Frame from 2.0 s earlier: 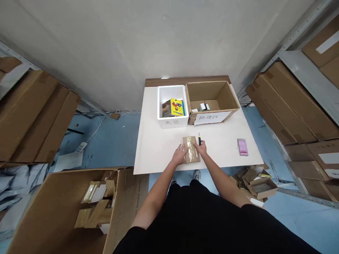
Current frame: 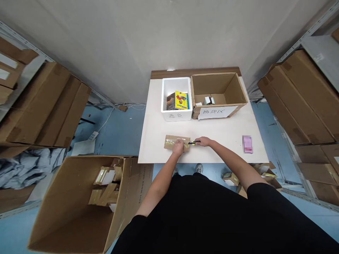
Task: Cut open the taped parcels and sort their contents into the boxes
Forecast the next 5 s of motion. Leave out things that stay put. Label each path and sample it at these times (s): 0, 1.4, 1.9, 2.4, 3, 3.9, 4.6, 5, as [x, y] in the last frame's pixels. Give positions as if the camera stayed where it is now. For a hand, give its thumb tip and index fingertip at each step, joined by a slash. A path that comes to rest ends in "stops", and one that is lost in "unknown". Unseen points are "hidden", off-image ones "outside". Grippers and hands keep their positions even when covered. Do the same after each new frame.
small taped cardboard parcel: [177, 143] [177, 143] [177, 142] [177, 142] [177, 143] [177, 144] [186, 146] [176, 145]
black and yellow utility knife: [195, 143] [195, 147] [194, 147] [194, 150] [193, 147] [207, 150] [199, 142] [186, 143]
left hand: [184, 152]/[183, 140] [186, 149]/[185, 143] [185, 144]/[183, 134] [185, 142]/[184, 136] [185, 142]/[184, 136] [185, 142]/[183, 136] [186, 149]/[180, 139] [169, 146]/[169, 142]
right hand: [196, 145]/[195, 144] [192, 146]/[198, 152] [196, 148]/[194, 150] [193, 151]/[193, 147] [192, 149]/[193, 146] [203, 150]/[205, 149] [194, 139]/[195, 139] [184, 140]/[183, 142]

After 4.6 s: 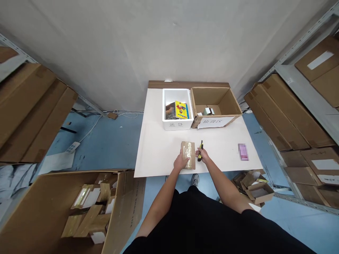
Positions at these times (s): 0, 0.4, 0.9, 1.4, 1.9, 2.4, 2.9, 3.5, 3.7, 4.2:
small taped cardboard parcel: [188, 155] [178, 155] [186, 151] [178, 149] [182, 148] [182, 148] [183, 148] [183, 148] [188, 149] [187, 148]
black and yellow utility knife: [201, 150] [189, 152] [197, 154] [186, 150] [184, 141] [183, 142] [183, 142] [194, 156] [202, 160] [202, 149]
left hand: [189, 158]/[181, 148] [171, 156]/[170, 151] [182, 155]/[179, 150] [178, 155]/[173, 143] [186, 157]/[180, 144] [186, 157]/[180, 144] [186, 156]/[180, 143] [186, 157]/[180, 144] [189, 158]/[183, 145] [192, 156]/[182, 148]
right hand: [196, 147]/[197, 148] [187, 149]/[186, 151] [195, 150]/[195, 152] [181, 149]/[181, 149] [184, 144]/[183, 138] [183, 143]/[182, 139] [184, 145]/[183, 142] [193, 161]/[193, 156] [201, 162]/[202, 160] [196, 149]/[199, 144]

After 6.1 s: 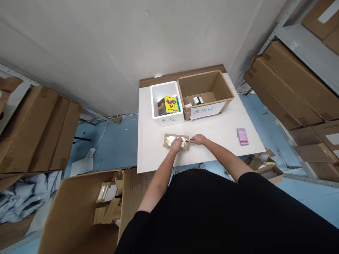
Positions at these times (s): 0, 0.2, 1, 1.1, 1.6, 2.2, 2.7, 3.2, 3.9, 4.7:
black and yellow utility knife: [192, 140] [193, 141] [192, 140] [192, 140] [194, 144] [196, 144] [192, 150] [193, 150] [194, 147] [193, 147]
left hand: [183, 151]/[182, 141] [183, 151]/[182, 140] [183, 150]/[182, 138] [183, 150]/[182, 138] [183, 152]/[182, 138] [183, 150]/[185, 142] [183, 150]/[184, 141] [183, 150]/[183, 142] [185, 146]/[183, 139] [181, 144]/[179, 137]
right hand: [189, 141]/[194, 143] [190, 142]/[194, 143] [188, 141]/[193, 142] [188, 142]/[193, 143] [190, 143]/[194, 147] [193, 142]/[196, 147] [191, 145]/[191, 149] [191, 147]/[192, 151] [188, 145]/[194, 146] [188, 145]/[193, 147]

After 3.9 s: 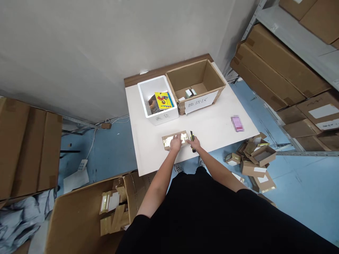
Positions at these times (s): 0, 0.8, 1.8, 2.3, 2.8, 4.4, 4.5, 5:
small taped cardboard parcel: [175, 140] [176, 140] [167, 142] [171, 140] [172, 141] [174, 141] stops
black and yellow utility knife: [193, 141] [192, 141] [174, 130] [191, 142] [190, 143] hidden [190, 140] [200, 136]
left hand: [183, 141]/[180, 135] [179, 140]/[176, 133] [173, 149]/[168, 142] [182, 145]/[179, 135] [183, 144]/[178, 134] [177, 139]/[176, 134] stops
right hand: [187, 140]/[192, 140] [187, 140]/[192, 141] [171, 131]/[174, 129] [187, 137]/[189, 139] [186, 140]/[188, 141] unknown

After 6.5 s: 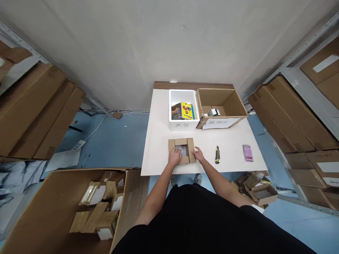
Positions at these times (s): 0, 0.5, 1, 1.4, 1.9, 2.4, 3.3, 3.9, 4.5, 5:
small taped cardboard parcel: [182, 151] [182, 153] [177, 150] [167, 151] [166, 153] [165, 152] [160, 152] stops
clear bubble wrap sheet: [182, 150] [182, 150] [182, 150] [166, 153] [167, 156] [162, 154] [184, 147] [190, 147] [192, 149] [200, 153]
left hand: [181, 154]/[182, 154] [180, 169]/[180, 163] [174, 163]/[175, 164] [165, 164]/[166, 165] [165, 165]/[167, 166] [163, 164]/[166, 165] [184, 159]/[186, 154] [193, 157]/[195, 154] [179, 152]/[179, 150] [188, 151]/[186, 149]
right hand: [192, 150]/[194, 147] [186, 152]/[183, 151] [179, 146]/[175, 136] [166, 153]/[164, 147] [168, 155]/[166, 148] [168, 148]/[165, 149] [191, 151]/[190, 145] [194, 147]/[193, 148] [206, 153]/[205, 147] [196, 159]/[192, 150]

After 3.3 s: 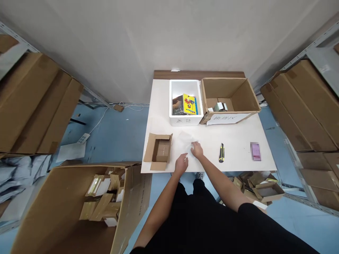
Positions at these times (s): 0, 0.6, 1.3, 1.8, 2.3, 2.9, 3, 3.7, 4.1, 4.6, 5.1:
clear bubble wrap sheet: [185, 145] [192, 145] [194, 147] [202, 151] stops
colorful card pack with pink back: hidden hidden [193, 145] [193, 146] [194, 146] [204, 127] [205, 124] [210, 113] [219, 119] [222, 115] [210, 114]
left hand: [186, 158]/[188, 153] [195, 155]/[197, 153] [180, 149]/[180, 147] [190, 148]/[188, 146] [194, 153]/[193, 150] [197, 137]/[195, 125] [198, 135]/[195, 121] [209, 125]/[205, 112] [214, 128]/[205, 114] [223, 129]/[212, 112] [205, 125]/[199, 111]
right hand: [193, 148]/[192, 142] [196, 144]/[195, 145] [209, 151]/[208, 145] [198, 157]/[194, 147] [196, 153]/[195, 144] [212, 135]/[210, 123] [216, 133]/[213, 120] [222, 125]/[220, 110] [233, 128]/[227, 115] [241, 125]/[239, 109] [227, 123]/[222, 106]

